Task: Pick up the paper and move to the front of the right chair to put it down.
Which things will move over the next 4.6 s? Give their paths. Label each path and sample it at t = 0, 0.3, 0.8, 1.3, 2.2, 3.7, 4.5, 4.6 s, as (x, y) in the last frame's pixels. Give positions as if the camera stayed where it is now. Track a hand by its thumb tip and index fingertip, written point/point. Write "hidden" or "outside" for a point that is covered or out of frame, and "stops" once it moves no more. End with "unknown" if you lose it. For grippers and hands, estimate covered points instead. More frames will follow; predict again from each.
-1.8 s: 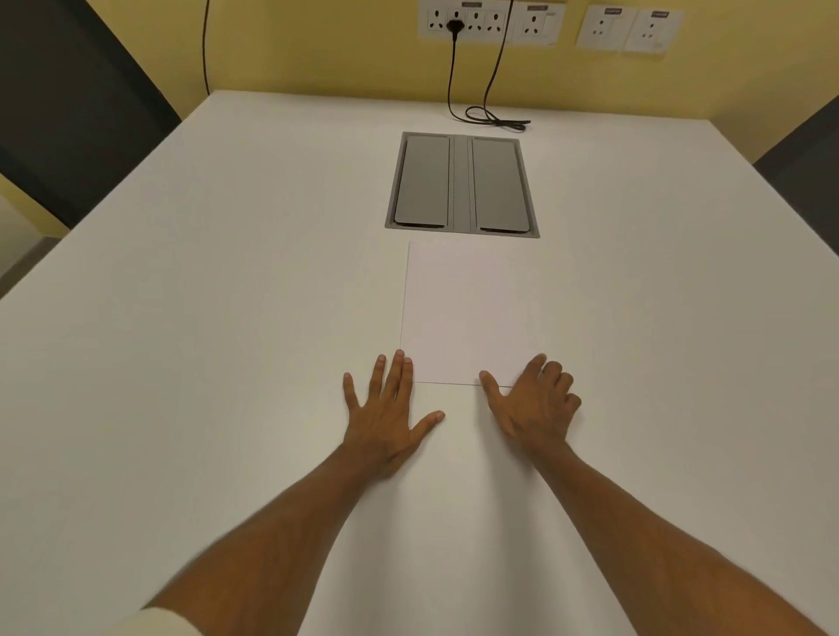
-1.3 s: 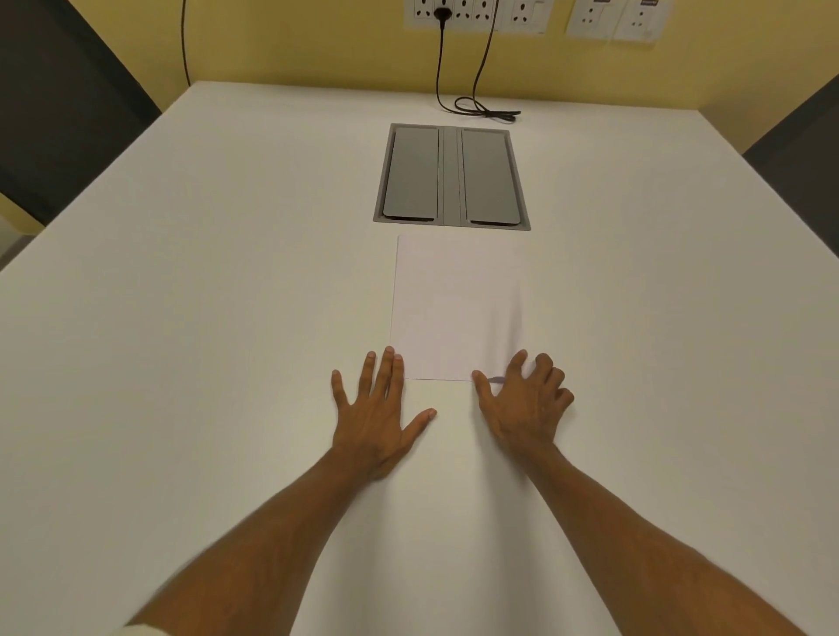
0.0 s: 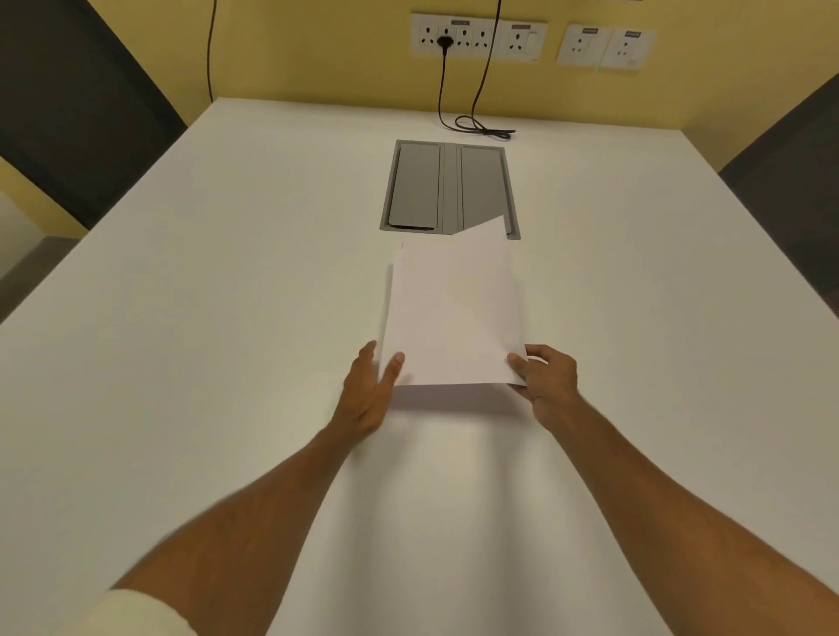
white paper sheet: (452, 309) (439, 337) (496, 426) outside hidden hidden outside outside
left hand: (398, 355)/(376, 343) (378, 377)/(379, 385) (393, 476)/(396, 456) outside unknown
right hand: (507, 359)/(516, 350) (511, 397)/(517, 387) (585, 491)/(585, 472) outside unknown

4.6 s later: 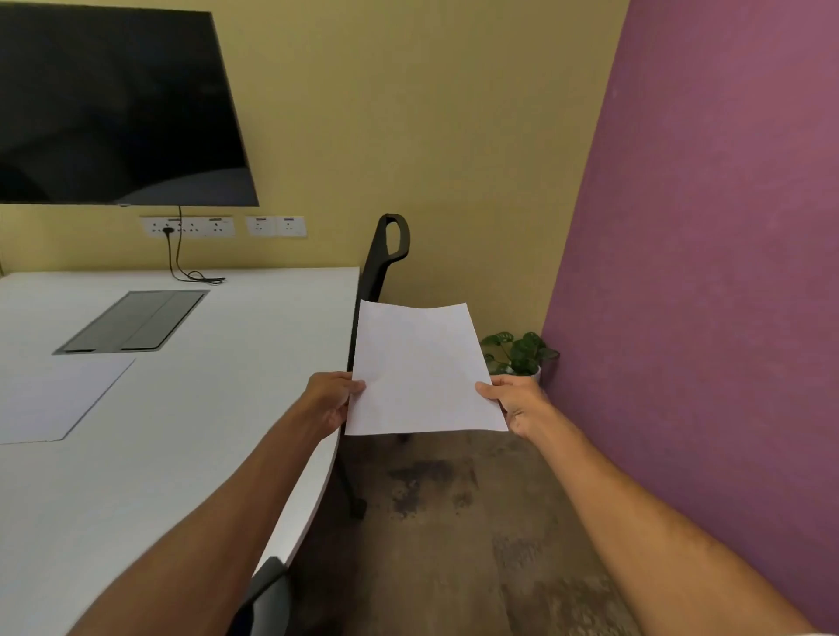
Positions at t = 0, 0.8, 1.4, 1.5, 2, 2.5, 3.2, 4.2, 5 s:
white paper sheet: (421, 368) (386, 258) (350, 223) (338, 226) (288, 245) (264, 277) (271, 325) (281, 334) (281, 337)
left hand: (364, 392)/(362, 388) (358, 269)/(355, 269) (340, 234)/(335, 235) (328, 235)/(323, 236) (286, 255)/(280, 257) (279, 286)/(271, 288) (287, 329)/(279, 331) (293, 339)/(287, 334) (293, 342)/(285, 342)
right hand: (474, 392)/(476, 388) (424, 259)/(426, 258) (388, 216)/(387, 216) (374, 216)/(373, 215) (323, 230)/(323, 227) (299, 259)/(296, 258) (298, 301)/(295, 301) (305, 313)/(300, 309) (306, 313)/(297, 309)

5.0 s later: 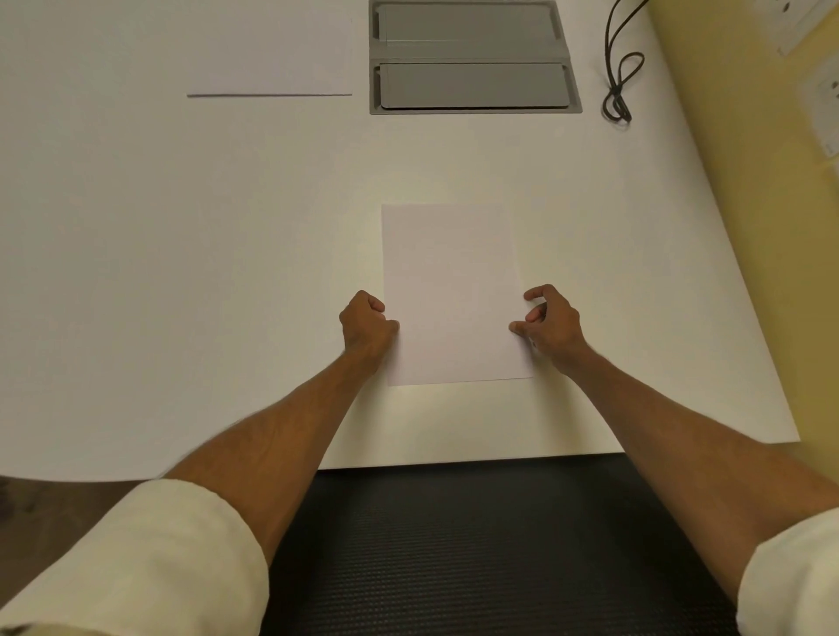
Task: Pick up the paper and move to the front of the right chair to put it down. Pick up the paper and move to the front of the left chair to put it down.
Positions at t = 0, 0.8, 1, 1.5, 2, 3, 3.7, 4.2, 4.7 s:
left hand: (389, 328)/(380, 312) (382, 268)/(366, 265) (411, 226)/(377, 206) (243, 181)/(157, 89) outside unknown
right hand: (513, 328)/(526, 303) (540, 276)/(564, 278) (545, 243)/(576, 239) (315, 161)/(418, 49) outside unknown

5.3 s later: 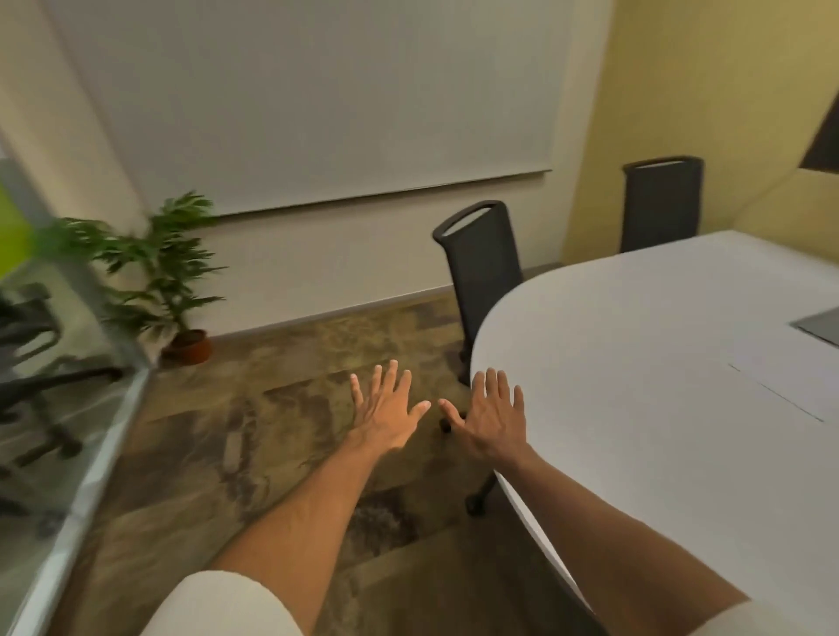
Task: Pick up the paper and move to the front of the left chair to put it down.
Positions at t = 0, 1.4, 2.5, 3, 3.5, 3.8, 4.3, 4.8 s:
white paper sheet: (794, 371) (794, 371) (794, 371) (794, 371) (794, 371) (798, 375) (800, 373) (793, 353)
left hand: (430, 395)/(410, 363) (681, 325)/(688, 304) (750, 356)/(748, 342) (756, 372)/(749, 358) (752, 374)/(747, 359) (751, 376)/(747, 360) (753, 372)/(746, 360) (737, 331)/(731, 337)
right hand: (448, 397)/(484, 367) (696, 328)/(755, 338) (768, 367)/(820, 383) (787, 385)/(835, 402) (800, 389)/(834, 404) (826, 402)/(838, 406) (822, 401)/(831, 402) (814, 383)/(822, 386)

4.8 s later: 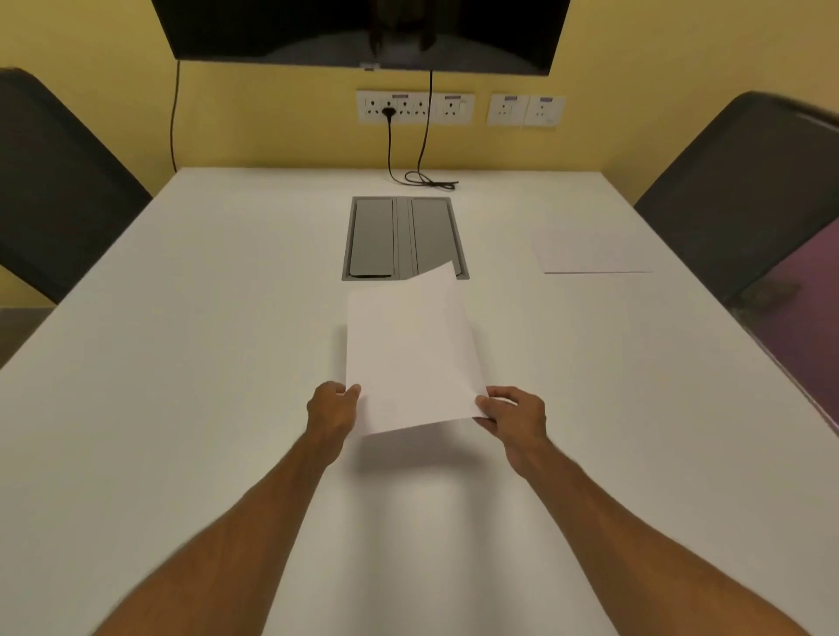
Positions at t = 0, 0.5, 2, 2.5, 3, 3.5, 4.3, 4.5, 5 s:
white paper sheet: (410, 351) (429, 415) outside outside outside (770, 468) (610, 556) (595, 562) (593, 577)
left hand: (353, 387)/(353, 397) (344, 470)/(347, 456) unknown
right hand: (479, 404)/(483, 398) (533, 485)/(535, 477) unknown

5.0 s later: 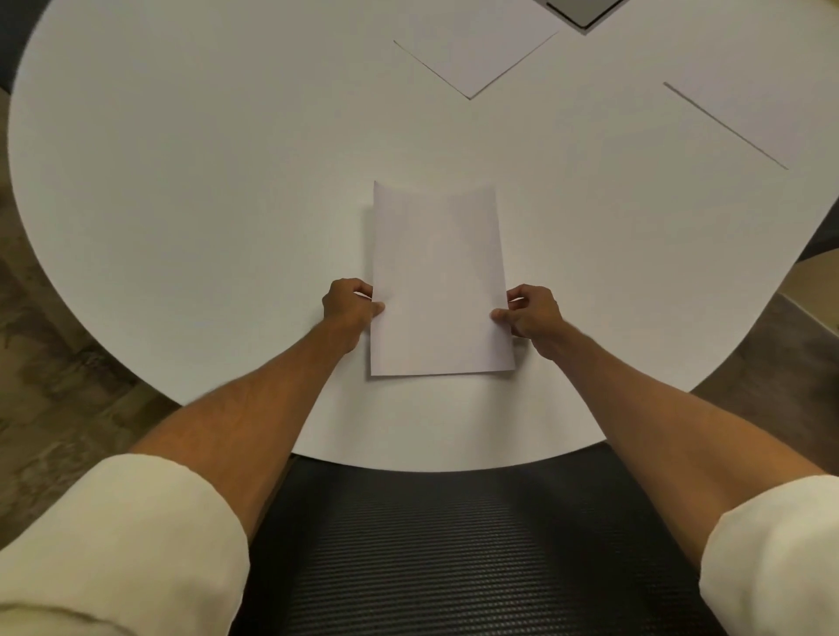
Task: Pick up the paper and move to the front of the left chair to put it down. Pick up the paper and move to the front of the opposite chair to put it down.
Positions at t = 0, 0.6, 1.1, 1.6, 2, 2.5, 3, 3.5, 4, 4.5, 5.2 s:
left hand: (382, 311)/(376, 300) (379, 315)/(369, 305) (379, 312)/(366, 303) (380, 314)/(365, 307) (373, 301)/(356, 304) (415, 244)/(372, 197) (307, 195)/(235, 112) outside outside outside outside
right hand: (490, 318)/(500, 307) (490, 323)/(499, 309) (491, 321)/(503, 303) (492, 320)/(502, 304) (500, 307)/(515, 301) (488, 259)/(534, 230) (329, 204)/(435, 115) outside outside outside outside

